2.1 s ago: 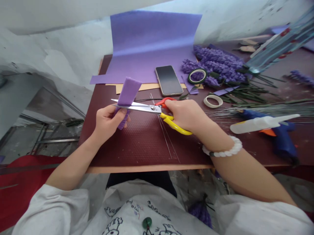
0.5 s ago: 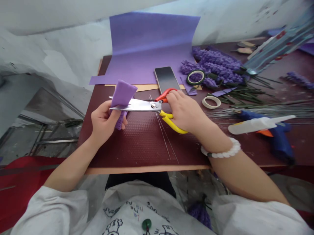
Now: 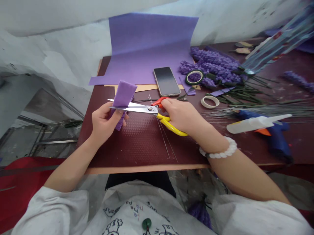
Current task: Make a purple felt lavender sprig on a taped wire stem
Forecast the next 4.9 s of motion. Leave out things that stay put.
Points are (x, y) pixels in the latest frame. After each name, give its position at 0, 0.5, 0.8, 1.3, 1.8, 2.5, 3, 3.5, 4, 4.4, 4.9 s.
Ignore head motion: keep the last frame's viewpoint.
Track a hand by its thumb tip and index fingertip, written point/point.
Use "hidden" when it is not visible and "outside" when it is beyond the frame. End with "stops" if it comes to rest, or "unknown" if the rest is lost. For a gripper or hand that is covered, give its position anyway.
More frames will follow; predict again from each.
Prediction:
folded purple felt strip with fringe: (122, 103) (115, 100) (120, 103) (122, 105) (124, 105) (118, 104) (119, 103) (122, 104) (118, 102) (118, 103) (123, 104)
left hand: (124, 110)/(124, 110) (117, 105)/(118, 109) (122, 108)/(122, 110) (124, 111)/(124, 111) (125, 112)/(125, 114) (118, 106)/(122, 110) (121, 106)/(121, 111) (122, 108)/(123, 115) (119, 105)/(120, 110) (118, 106)/(121, 110) (123, 109)/(124, 115)
right hand: (158, 115)/(162, 113) (156, 115)/(160, 107) (158, 115)/(161, 106) (158, 115)/(162, 106) (159, 114)/(165, 112) (158, 113)/(161, 109) (156, 115)/(160, 111) (157, 115)/(164, 114) (160, 113)/(161, 104) (162, 113)/(165, 106) (161, 113)/(165, 108)

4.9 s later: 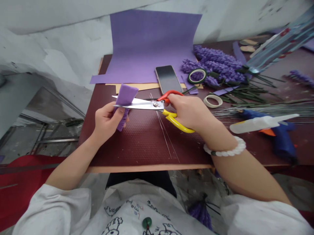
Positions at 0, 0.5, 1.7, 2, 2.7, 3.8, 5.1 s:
scissors with red and yellow handles: (156, 104) (155, 106) (155, 104) (162, 93) (123, 100) (76, 70) (119, 91)
folded purple felt strip with fringe: (125, 102) (124, 102) (114, 103) (115, 106) (129, 114) (166, 109) (145, 125)
left hand: (125, 108)/(125, 113) (125, 108)/(125, 114) (112, 100)/(116, 104) (112, 106)/(118, 113) (131, 110)/(135, 113) (99, 83)/(88, 58) (144, 113)/(138, 107)
right hand: (162, 112)/(167, 107) (162, 113)/(166, 108) (160, 111)/(164, 105) (164, 105)/(167, 101) (136, 112)/(142, 116) (181, 100)/(182, 99) (131, 111)/(133, 112)

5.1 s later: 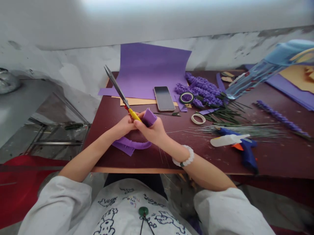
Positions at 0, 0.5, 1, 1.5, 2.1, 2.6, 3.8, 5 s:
scissors with red and yellow handles: (127, 106) (120, 96) (120, 125) (124, 131) (123, 133) (126, 138) (127, 140) (125, 140)
folded purple felt strip with fringe: (145, 134) (150, 114) (156, 89) (152, 103) (151, 91) (153, 98) (155, 101) (156, 98)
left hand: (145, 125)/(140, 119) (131, 118)/(121, 115) (126, 149)/(123, 143) (131, 150)/(128, 141) (129, 152)/(128, 139) (129, 156)/(129, 143) (130, 152)/(125, 149) (128, 159)/(126, 146)

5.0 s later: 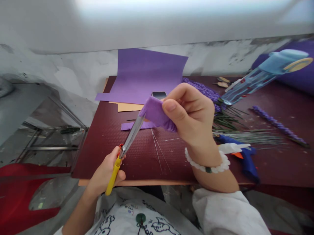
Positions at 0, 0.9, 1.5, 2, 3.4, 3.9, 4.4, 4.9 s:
folded purple felt strip with fringe: (157, 114) (154, 118) (157, 114) (154, 116) (155, 113) (154, 121) (154, 120) (157, 118)
left hand: (126, 171)/(124, 157) (127, 158)/(123, 163) (130, 171)/(125, 161) (132, 167)/(126, 161) (132, 186)/(128, 159) (131, 171)/(124, 168) (129, 165)/(121, 166) (129, 176)/(126, 165)
right hand: (163, 103)/(168, 114) (154, 109)/(168, 117) (162, 101)/(166, 113) (154, 104)/(168, 115) (155, 101)/(164, 113) (152, 106)/(164, 118) (153, 105)/(160, 117) (162, 101)/(164, 115)

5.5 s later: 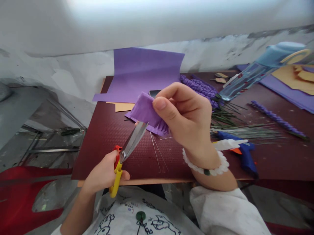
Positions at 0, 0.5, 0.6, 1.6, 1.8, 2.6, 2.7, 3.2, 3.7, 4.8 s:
folded purple felt strip with fringe: (149, 114) (145, 118) (145, 118) (153, 122) (154, 122) (152, 122) (153, 121) (152, 116) (152, 119) (153, 120)
left hand: (120, 174)/(123, 163) (123, 173)/(125, 161) (123, 173)/(125, 162) (125, 170)/(123, 165) (127, 168)/(122, 166) (123, 171)/(120, 164) (123, 173)/(122, 163) (129, 167)/(122, 159) (130, 174)/(124, 157) (131, 167)/(120, 163)
right hand: (151, 99)/(157, 112) (143, 111)/(158, 118) (144, 110)/(156, 119) (150, 112)/(148, 114) (151, 112)/(148, 114) (150, 109)/(147, 114) (150, 109)/(148, 115) (153, 103)/(150, 108) (149, 108)/(150, 111) (150, 108)/(149, 114)

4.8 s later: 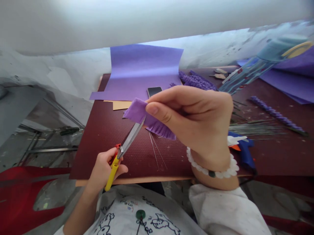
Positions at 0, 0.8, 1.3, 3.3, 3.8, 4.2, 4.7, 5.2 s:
folded purple felt strip with fringe: (148, 119) (153, 113) (155, 109) (151, 117) (150, 118) (153, 112) (150, 116) (150, 118)
left hand: (129, 166)/(118, 163) (125, 172)/(120, 157) (122, 162)/(119, 157) (125, 163)/(120, 159) (128, 167)/(115, 164) (125, 169)/(121, 158) (124, 165)/(121, 158) (122, 167)/(120, 159)
right hand: (145, 107)/(144, 113) (153, 98)/(149, 105) (159, 89)/(154, 99) (150, 104)/(149, 109) (145, 105)/(146, 108) (153, 98)/(151, 102) (147, 102)/(149, 109) (147, 105)/(149, 112)

